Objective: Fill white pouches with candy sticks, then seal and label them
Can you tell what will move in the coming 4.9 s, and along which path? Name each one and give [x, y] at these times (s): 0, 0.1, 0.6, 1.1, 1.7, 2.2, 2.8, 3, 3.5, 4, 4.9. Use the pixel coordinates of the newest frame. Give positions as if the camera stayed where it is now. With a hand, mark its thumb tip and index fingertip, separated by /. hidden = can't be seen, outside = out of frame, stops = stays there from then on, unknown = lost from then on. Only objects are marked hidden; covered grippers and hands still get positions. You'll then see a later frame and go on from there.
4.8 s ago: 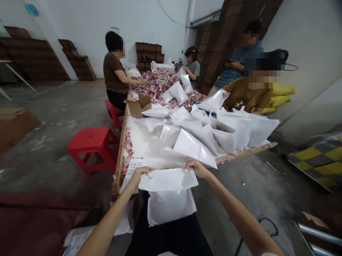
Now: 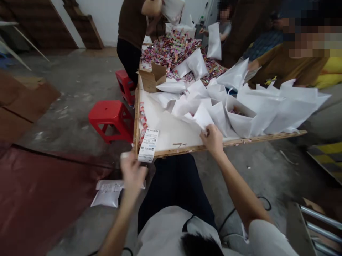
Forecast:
white bubble pouch: [203, 121] [205, 130] [170, 156] [186, 160] [182, 158] [179, 158] [183, 163] stops
strip of shipping labels: [149, 145] [149, 145] [149, 145] [149, 145] [149, 145] [149, 145] [149, 145] [149, 145] [149, 145] [149, 145] [144, 134]
right hand: [202, 135]/[202, 134] [197, 144]/[197, 144] [193, 151]/[197, 141] [203, 151]/[208, 153] [162, 134]/[159, 132] unknown

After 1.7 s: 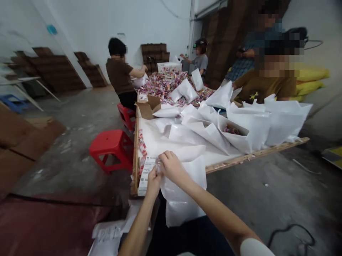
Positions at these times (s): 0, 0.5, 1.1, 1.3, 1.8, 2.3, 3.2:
white bubble pouch: [184, 188] [182, 187] [187, 193] stops
strip of shipping labels: [146, 174] [146, 174] [146, 174] [146, 174] [146, 174] [146, 174] [143, 163]
left hand: [165, 168]/[164, 163] [164, 169]/[163, 165] [169, 173]/[166, 171] [167, 177]/[166, 180] [165, 177]/[166, 179] [140, 184]/[141, 180] [144, 157]/[144, 157]

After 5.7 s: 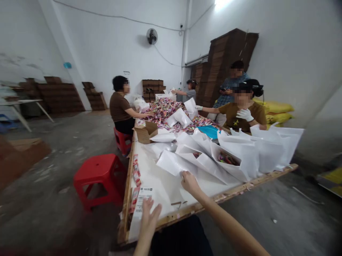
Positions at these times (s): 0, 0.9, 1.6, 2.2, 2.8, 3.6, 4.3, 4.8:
white bubble pouch: [175, 164] outside [183, 228] [186, 233] [188, 230] [184, 219] [187, 233] [189, 234]
left hand: [157, 201]/[146, 192] [172, 243]/[174, 244] [166, 197]/[166, 190] [168, 202]/[168, 196] [171, 201]/[169, 194] [166, 199]/[163, 193] [165, 208]/[164, 211] [152, 215]/[152, 208]
right hand: [186, 180]/[182, 177] [205, 224]/[206, 231] [171, 194]/[167, 190] [168, 187]/[163, 187] [172, 189]/[167, 189] unknown

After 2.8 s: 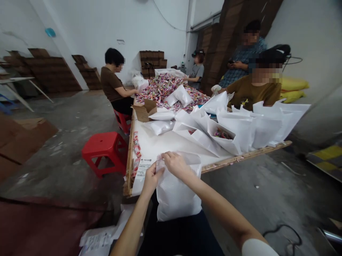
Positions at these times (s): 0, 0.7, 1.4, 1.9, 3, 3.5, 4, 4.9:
white bubble pouch: [179, 188] [177, 181] [179, 190] [180, 191] [182, 193] [182, 193] [182, 193] [177, 193]
strip of shipping labels: [142, 174] [142, 174] [142, 174] [142, 174] [144, 184] [144, 182] [141, 176] [142, 177]
printed shipping label: hidden hidden hidden hidden [144, 204] [146, 199] [209, 215] [181, 188]
left hand: [165, 167]/[164, 162] [161, 166]/[159, 162] [161, 173]/[160, 175] [150, 178]/[150, 173] [147, 186]/[147, 185] [147, 183]/[145, 182] [136, 178]/[131, 175] [173, 212]/[168, 202]

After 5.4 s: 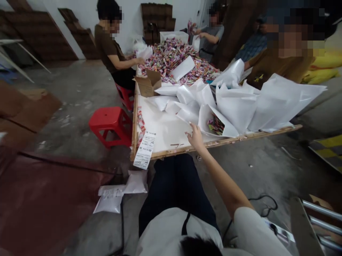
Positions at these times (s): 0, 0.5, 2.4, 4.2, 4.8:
white bubble pouch: [188, 114] [180, 108] [173, 160] [175, 157] [178, 156]
right hand: [186, 130]/[188, 126] [185, 120]/[184, 119] [194, 146]/[193, 149] [194, 145]/[194, 149] [196, 135]/[195, 137]

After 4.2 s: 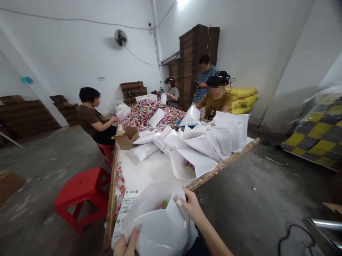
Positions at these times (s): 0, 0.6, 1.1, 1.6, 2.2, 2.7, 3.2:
white bubble pouch: [159, 220] [165, 218] [163, 221] [162, 221] [162, 211] [163, 208] [167, 221]
left hand: [137, 226]/[136, 227] [139, 202]/[139, 205] [139, 195]/[141, 192] unknown
right hand: [174, 196]/[177, 200] [177, 181]/[178, 183] [157, 194]/[152, 189] [135, 191]/[134, 191] [200, 139]/[189, 141] [183, 200]/[183, 187] [187, 188]/[187, 196]

